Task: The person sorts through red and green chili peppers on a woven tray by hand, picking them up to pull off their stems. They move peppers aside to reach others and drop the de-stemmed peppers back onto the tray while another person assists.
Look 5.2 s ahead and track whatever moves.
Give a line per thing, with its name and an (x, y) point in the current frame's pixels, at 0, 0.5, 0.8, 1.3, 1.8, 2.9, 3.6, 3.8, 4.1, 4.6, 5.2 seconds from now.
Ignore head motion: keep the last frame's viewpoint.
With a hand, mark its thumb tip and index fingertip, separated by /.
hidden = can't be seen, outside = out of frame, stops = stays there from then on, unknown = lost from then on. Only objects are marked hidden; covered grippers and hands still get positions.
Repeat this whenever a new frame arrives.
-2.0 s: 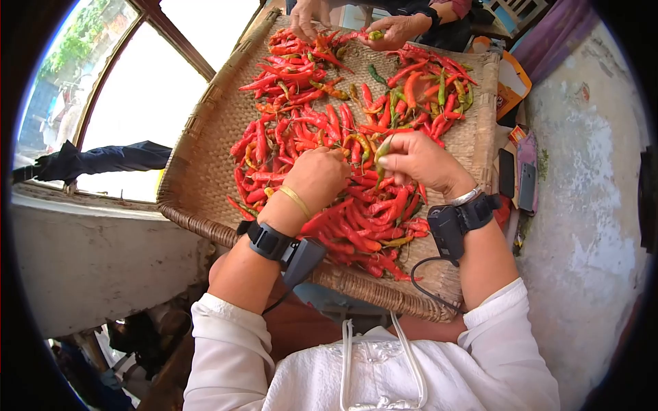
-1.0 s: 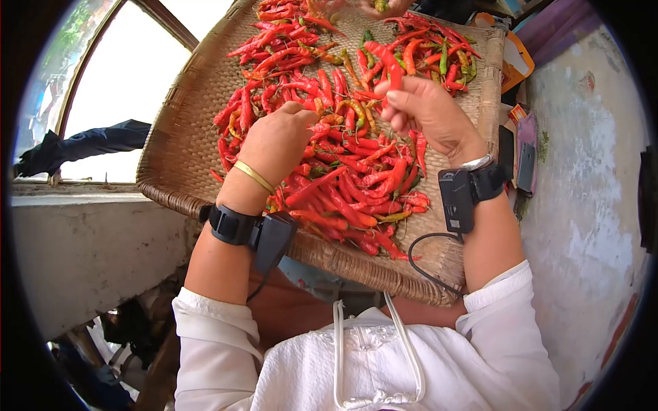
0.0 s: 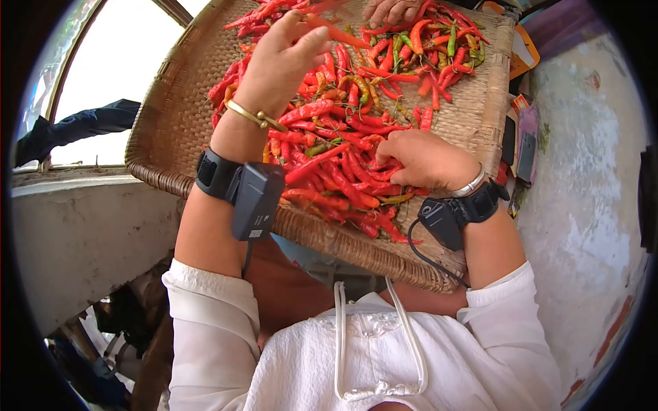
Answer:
orange-red chili pepper: (337, 33) (345, 49) (345, 49) (345, 49) (345, 49) (345, 49) (345, 49) (345, 49) (345, 49) hidden hidden
red chili pepper: hidden (405, 148) (410, 128) (415, 111) hidden hidden hidden hidden hidden hidden hidden
curved red chili pepper: hidden hidden hidden hidden hidden hidden (384, 187) (386, 197) (373, 185) (371, 162) (390, 67)
left hand: (318, 31)/(318, 21) (357, 118)/(356, 108) (398, 137)/(394, 135) (342, 28)/(346, 35) (359, 167)/(346, 138) (349, 203)/(349, 184) (356, 189)/(349, 179) (355, 185)/(357, 176) (361, 189)/(360, 154) (354, 141)/(335, 101) (349, 148)/(345, 138)
right hand: (396, 175)/(389, 161) (414, 138)/(412, 139) (410, 109)/(403, 105) (429, 97)/(419, 88) (404, 148)/(396, 124) (388, 198)/(386, 179) (406, 201)/(401, 193) (406, 208)/(400, 197) (388, 200)/(379, 185) (387, 190)/(369, 165) (405, 108)/(413, 79)

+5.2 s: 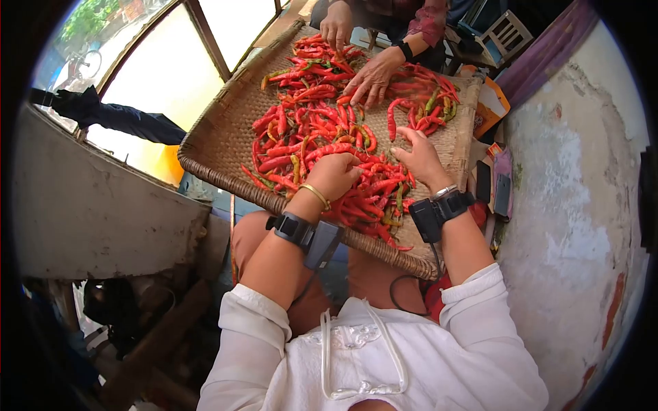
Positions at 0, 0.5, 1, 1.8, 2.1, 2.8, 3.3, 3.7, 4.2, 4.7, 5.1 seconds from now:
slender red chili pepper: hidden (369, 164) (389, 132) (387, 134) (387, 134) (387, 134) (387, 134) (387, 134) (387, 134) (387, 134) hidden
red chili pepper: hidden hidden hidden (383, 189) (385, 174) hidden hidden hidden hidden hidden hidden
small orange-red chili pepper: hidden hidden hidden hidden hidden hidden (389, 162) (403, 110) hidden hidden hidden
left hand: (359, 170)/(356, 165) (354, 169)/(356, 166) (354, 174)/(347, 171) (366, 184)/(363, 178) (374, 186)/(372, 178) (363, 177)/(359, 174) (379, 179)/(371, 174) (362, 175)/(358, 173) (360, 174)/(355, 166) (355, 167)/(355, 160) (370, 168)/(372, 162)
right hand: (396, 146)/(401, 127) (373, 176)/(374, 168) (403, 159)/(404, 144) (393, 189)/(392, 183) (388, 179)/(387, 176) (383, 176)/(377, 161) (398, 157)/(393, 157) (427, 111)/(412, 107) (372, 161)/(369, 151) (400, 154)/(394, 152) (417, 146)/(411, 142)

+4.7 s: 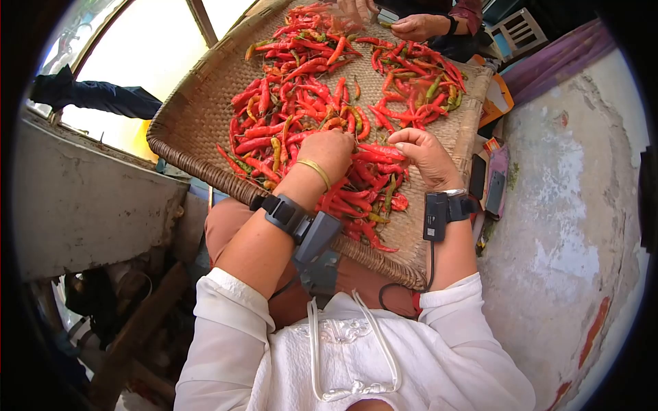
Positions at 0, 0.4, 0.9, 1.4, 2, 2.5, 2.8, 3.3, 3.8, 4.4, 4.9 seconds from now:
straight red chili pepper: (382, 151) (390, 140) (352, 73) stops
red chili pepper: hidden hidden (373, 160) (387, 137) hidden hidden hidden hidden hidden hidden hidden
thin orange-red chili pepper: hidden hidden hidden hidden hidden (377, 162) (374, 133) (374, 130) (413, 138) hidden hidden
left hand: (344, 155)/(344, 147) (361, 158)/(363, 151) (358, 166)/(359, 164) (377, 160)/(374, 140) (348, 165)/(348, 159) (366, 159)/(366, 153) (368, 147)/(360, 143) (369, 153)/(355, 133) (361, 163)/(361, 146) (351, 175)/(354, 166) (362, 165)/(363, 163)
right hand: (397, 146)/(390, 142) (420, 141)/(412, 135) (369, 165)/(364, 150) (384, 135)/(379, 144) (375, 166)/(377, 160) (382, 153)/(384, 156) (392, 148)/(393, 153) (374, 149)/(367, 142) (395, 137)/(392, 142) (383, 174)/(387, 169) (400, 141)/(399, 138)

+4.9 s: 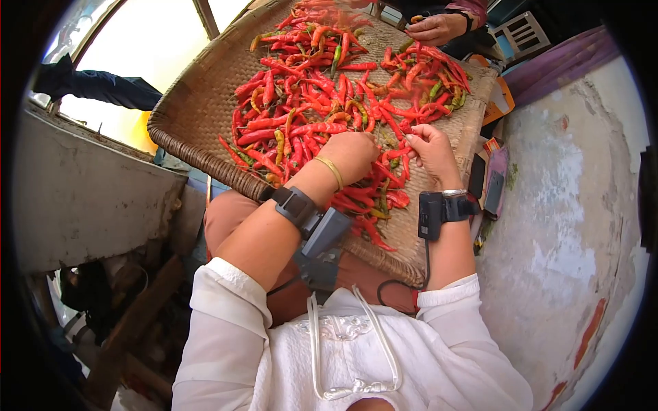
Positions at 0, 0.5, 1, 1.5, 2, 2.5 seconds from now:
large red chili pepper: hidden (412, 133) (363, 97) (382, 106) hidden hidden
left hand: (366, 160)/(367, 158) (389, 140)/(391, 135) (361, 95)/(362, 108) (377, 118)/(375, 122) (368, 146)/(361, 139) (348, 161)/(344, 152)
right hand: (405, 137)/(404, 135) (393, 151)/(392, 152) (392, 141)/(389, 142) (380, 144)/(374, 143) (455, 145)/(447, 114) unknown

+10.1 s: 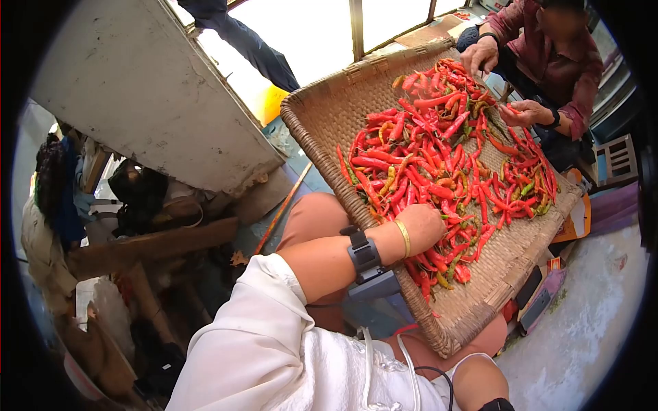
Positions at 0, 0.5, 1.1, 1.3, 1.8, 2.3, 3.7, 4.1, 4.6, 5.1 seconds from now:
red chili pepper: hidden hidden hidden hidden hidden hidden (471, 211) (488, 205) hidden hidden

